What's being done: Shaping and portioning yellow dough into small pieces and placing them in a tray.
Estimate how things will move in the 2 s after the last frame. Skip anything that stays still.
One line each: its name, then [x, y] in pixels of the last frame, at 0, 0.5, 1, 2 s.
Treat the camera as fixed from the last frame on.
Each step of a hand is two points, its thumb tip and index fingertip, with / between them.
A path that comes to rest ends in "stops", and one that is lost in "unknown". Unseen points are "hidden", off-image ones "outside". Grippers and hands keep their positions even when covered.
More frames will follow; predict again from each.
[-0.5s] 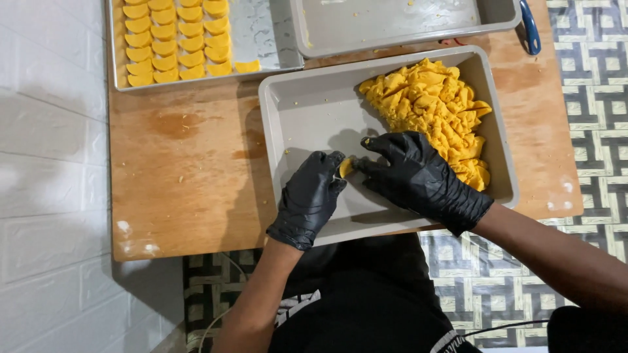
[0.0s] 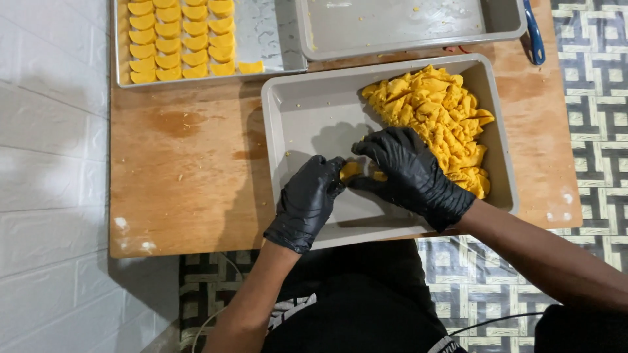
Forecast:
right hand: [350, 180]/[356, 149] [372, 169]/[372, 157] [355, 170]/[358, 154] [356, 171]/[354, 152]

